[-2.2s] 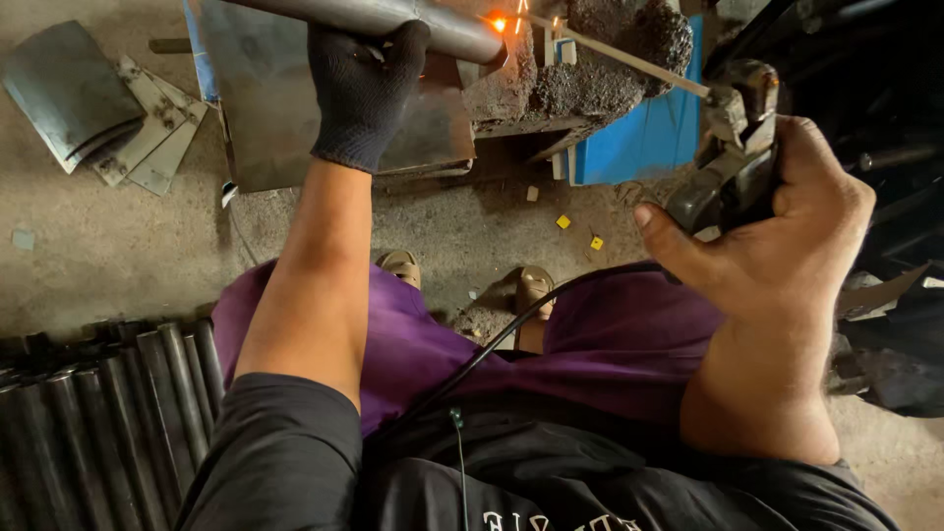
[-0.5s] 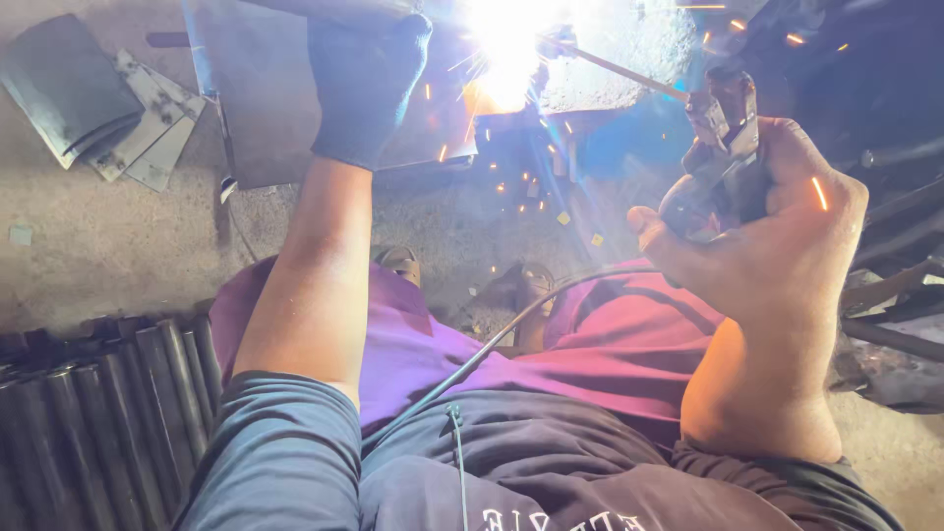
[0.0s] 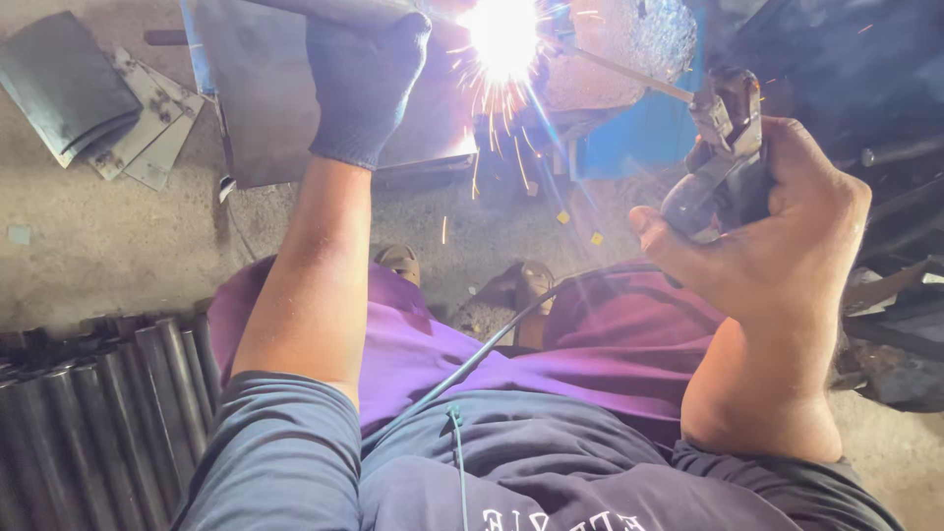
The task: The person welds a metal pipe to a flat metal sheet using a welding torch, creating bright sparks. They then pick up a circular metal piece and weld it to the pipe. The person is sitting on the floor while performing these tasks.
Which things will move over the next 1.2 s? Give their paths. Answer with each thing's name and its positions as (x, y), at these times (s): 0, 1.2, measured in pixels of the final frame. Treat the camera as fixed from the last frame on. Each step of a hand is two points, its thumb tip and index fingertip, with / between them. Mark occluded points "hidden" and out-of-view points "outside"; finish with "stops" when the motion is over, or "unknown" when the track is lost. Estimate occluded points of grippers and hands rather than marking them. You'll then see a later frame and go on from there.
welding electrode holder with rod: (720, 168) (689, 213)
left hand: (422, 21)/(394, 3) outside
right hand: (651, 210)/(714, 153) (633, 252)/(710, 161)

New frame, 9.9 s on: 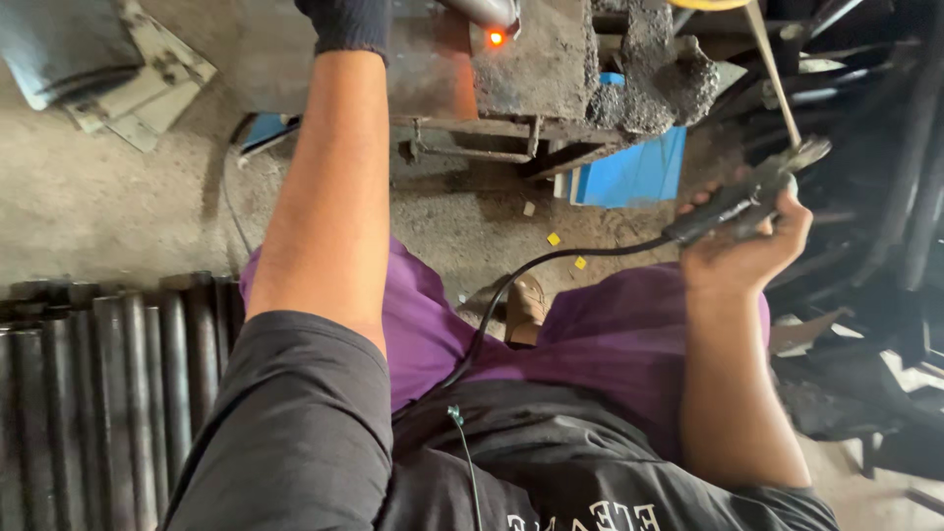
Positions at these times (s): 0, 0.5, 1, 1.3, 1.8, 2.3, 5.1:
square metal sheet: (398, 52) (398, 52) (398, 52) (398, 52) outside outside hidden
welding electrode holder with rod: (740, 201) (741, 207) (732, 196) (721, 192) (734, 187) (727, 175) (652, 153)
right hand: (784, 198)/(751, 174) (784, 198)/(741, 184) (754, 186)/(730, 179) (731, 186)/(720, 176) (718, 200)/(750, 158) (663, 208)/(763, 154) (612, 185)/(685, 140)

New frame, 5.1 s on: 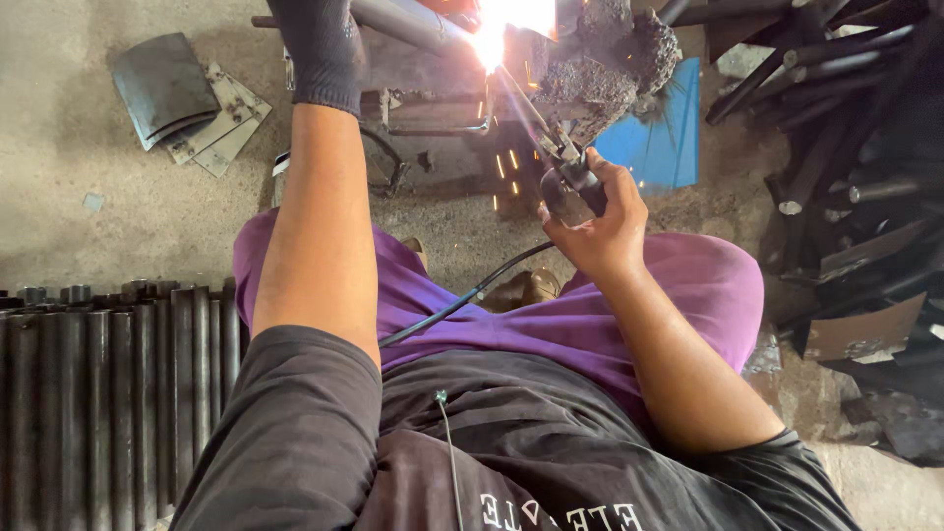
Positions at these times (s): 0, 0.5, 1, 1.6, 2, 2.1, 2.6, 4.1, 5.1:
dark metal pipe: hidden (377, 40) (387, 75) (492, 125) (462, 263) (463, 269) (465, 282) (473, 258) (475, 228)
square metal sheet: hidden (496, 50) (543, 106) (483, 244) (432, 238) (437, 240) (455, 239) (460, 229) (460, 229)
welding electrode holder with rod: (572, 174) (822, 234) (739, 356) hidden hidden hidden hidden hidden hidden
right hand: (549, 208)/(594, 156) (877, 231)/(821, 208) (733, 351)/(726, 362) (704, 276)/(729, 260) (654, 296)/(673, 273) (656, 297)/(674, 275) (712, 282)/(730, 269) (748, 307)/(726, 307) (739, 316)/(721, 311)

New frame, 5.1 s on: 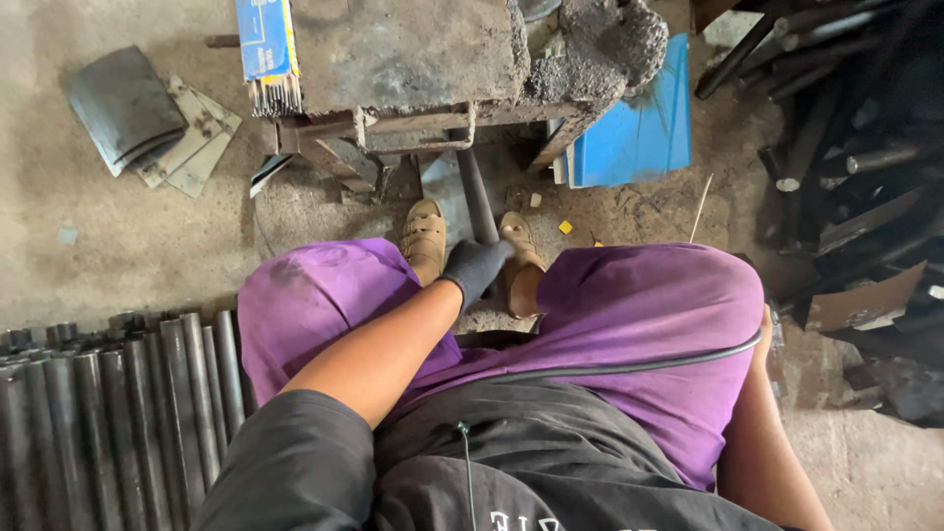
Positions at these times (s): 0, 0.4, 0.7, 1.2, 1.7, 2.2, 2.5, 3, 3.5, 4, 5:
dark metal pipe: (476, 204) (481, 214) (480, 211) (487, 220) (492, 219) (479, 219) (478, 214) (466, 208) (482, 197) stops
welding electrode holder with rod: hidden hidden hidden (795, 274) (788, 287) (782, 289) (780, 286) (785, 284) (782, 289) (787, 287) (790, 285)
left hand: (508, 248)/(501, 260) (515, 261)/(504, 276) (490, 223)/(460, 245) (419, 178)/(361, 167) (518, 261)/(476, 239) (498, 263)/(484, 263) (503, 260)/(488, 261) (490, 240)/(457, 243) (432, 231)/(397, 183) (486, 332)/(523, 300) (485, 336)/(525, 310)
right hand: (759, 290)/(741, 284) (743, 290)/(725, 280) (758, 293)/(738, 288) (812, 279)/(811, 258) (802, 291)/(799, 275) (798, 291)/(794, 277) (795, 289)/(789, 274) (801, 288)/(793, 272) (798, 295)/(788, 276) (803, 290)/(792, 271) (806, 289)/(796, 272)

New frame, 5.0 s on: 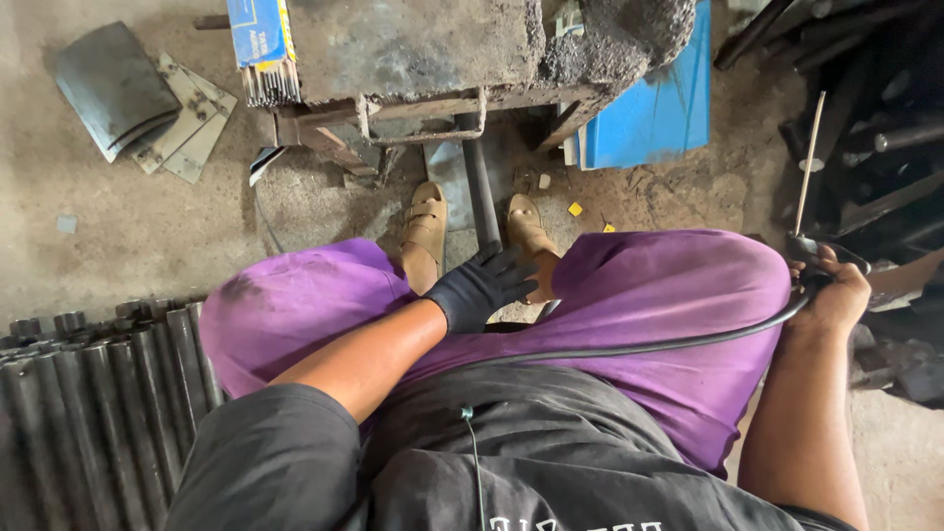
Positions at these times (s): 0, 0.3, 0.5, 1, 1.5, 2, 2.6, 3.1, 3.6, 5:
dark metal pipe: (481, 198) (481, 198) (481, 198) (481, 198) (473, 180) (480, 172) (622, 126) (590, 1) hidden hidden
square metal sheet: (457, 181) (457, 181) (457, 181) (457, 181) (455, 157) (464, 148) (600, 193) (622, 376) (733, 446) outside
left hand: (489, 314)/(531, 287) (495, 284)/(517, 222) (437, 202)/(409, 134) (411, 181)/(370, 116) (476, 230)/(489, 203) (482, 207)/(491, 200) outside outside unknown
right hand: (831, 265)/(822, 245) (826, 261)/(819, 243) (826, 259)/(821, 243) (828, 250)/(824, 232) (835, 260)/(826, 244) (843, 251)/(832, 241) (851, 247)/(812, 228) (874, 232)/(829, 211) (860, 229)/(807, 208) outside

